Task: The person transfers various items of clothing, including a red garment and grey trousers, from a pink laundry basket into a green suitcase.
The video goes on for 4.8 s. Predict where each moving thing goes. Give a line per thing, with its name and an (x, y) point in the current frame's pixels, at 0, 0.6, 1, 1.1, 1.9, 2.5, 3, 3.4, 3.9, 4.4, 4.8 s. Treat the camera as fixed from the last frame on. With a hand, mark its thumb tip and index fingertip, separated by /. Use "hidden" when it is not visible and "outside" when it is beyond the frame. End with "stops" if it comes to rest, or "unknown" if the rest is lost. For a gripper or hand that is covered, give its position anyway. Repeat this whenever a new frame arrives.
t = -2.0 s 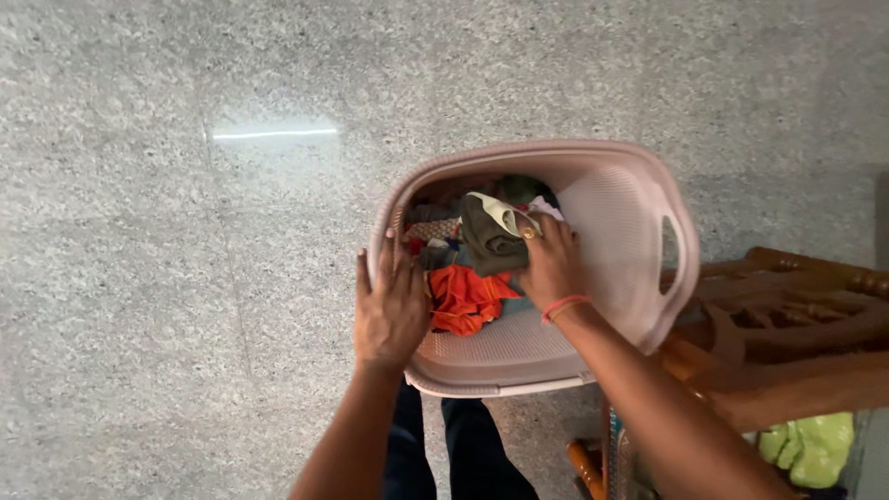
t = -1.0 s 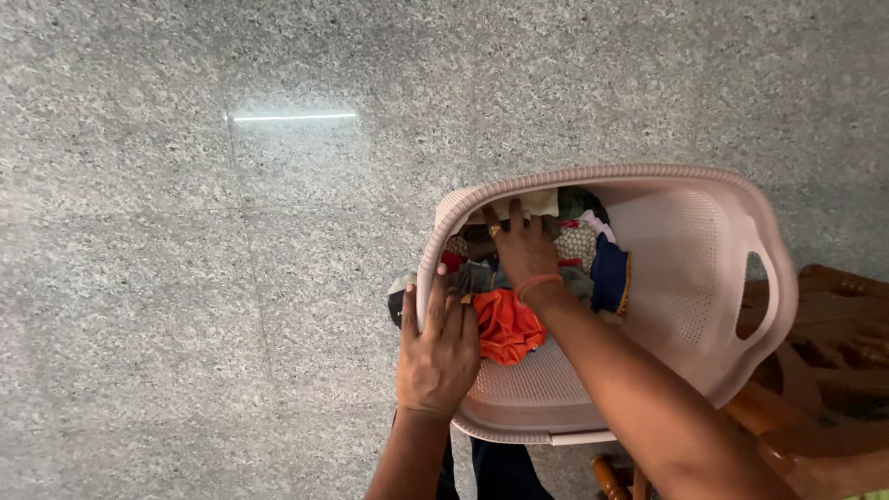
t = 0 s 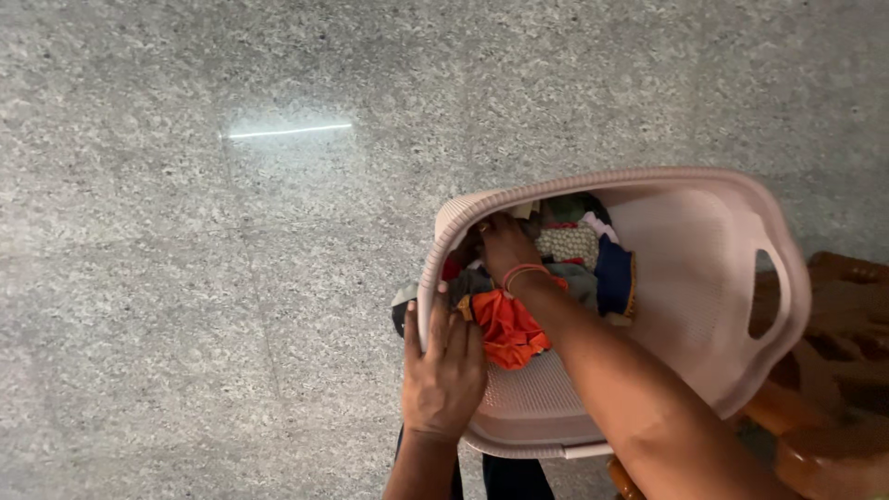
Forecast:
pink laundry basket: (606, 311) (569, 299) (545, 281) (535, 278) (543, 280) (549, 293) stops
olive garment with cream waistband: (475, 239) (487, 223) stops
left hand: (473, 337)/(463, 326) (461, 331)/(451, 318) (452, 323)/(440, 310) (451, 325)/(439, 311) (567, 355)/(583, 330) outside outside outside outside/(872, 466) outside outside
right hand: (485, 246)/(482, 222) (526, 338)/(537, 296) (632, 402)/(630, 384) (634, 406)/(632, 387) outside/(718, 467) outside outside outside outside outside outside

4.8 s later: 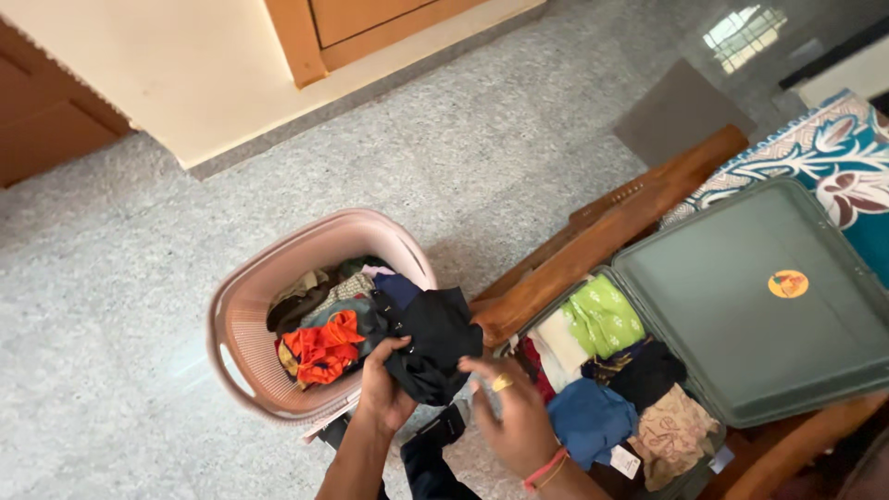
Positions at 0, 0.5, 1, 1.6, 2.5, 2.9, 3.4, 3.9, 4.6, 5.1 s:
pink laundry basket: (320, 317) (320, 317) (320, 317) (351, 314) (339, 310) stops
black garment: (428, 340) (404, 359) (329, 372) (281, 353) (290, 287) (283, 299) stops
left hand: (405, 339)/(431, 331) (398, 365)/(405, 351) (344, 389)/(344, 372) (270, 390)/(274, 373) (294, 305)/(289, 282) (317, 323)/(294, 295) (334, 325)/(308, 305) (332, 316)/(306, 300) (339, 365)/(329, 332) (332, 362)/(332, 331)
right hand: (473, 385)/(467, 356) (428, 343)/(421, 343) (333, 379)/(342, 365) (376, 361)/(382, 350) (370, 357)/(374, 348) (370, 352)/(376, 346) (369, 351)/(374, 345) (368, 351)/(371, 342) (368, 353)/(373, 343) (373, 355)/(375, 341)

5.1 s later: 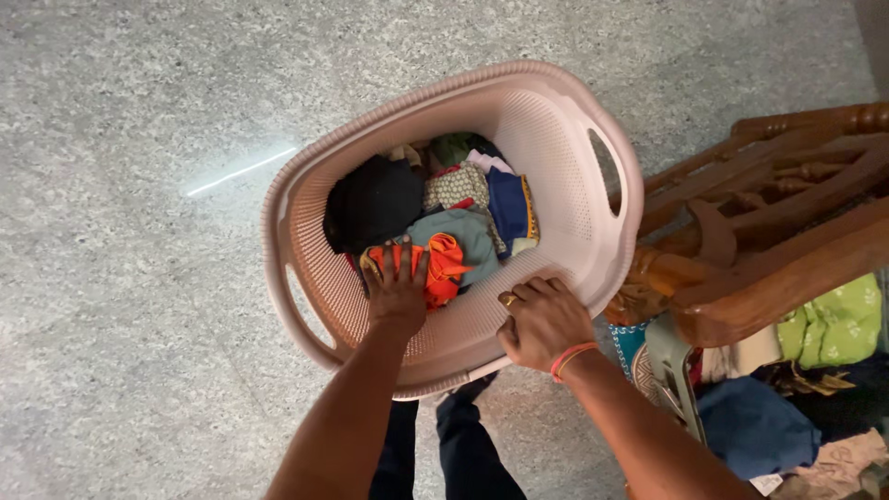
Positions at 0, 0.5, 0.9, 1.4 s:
pink laundry basket: (453, 231) (442, 221) (442, 220) (491, 271)
left hand: (420, 291)/(424, 249) (430, 293)/(418, 244) (452, 307)/(430, 278) (564, 345)/(550, 329)
right hand: (509, 324)/(508, 298) (502, 317)/(503, 295) (503, 301)/(508, 272) (594, 412)/(604, 368)

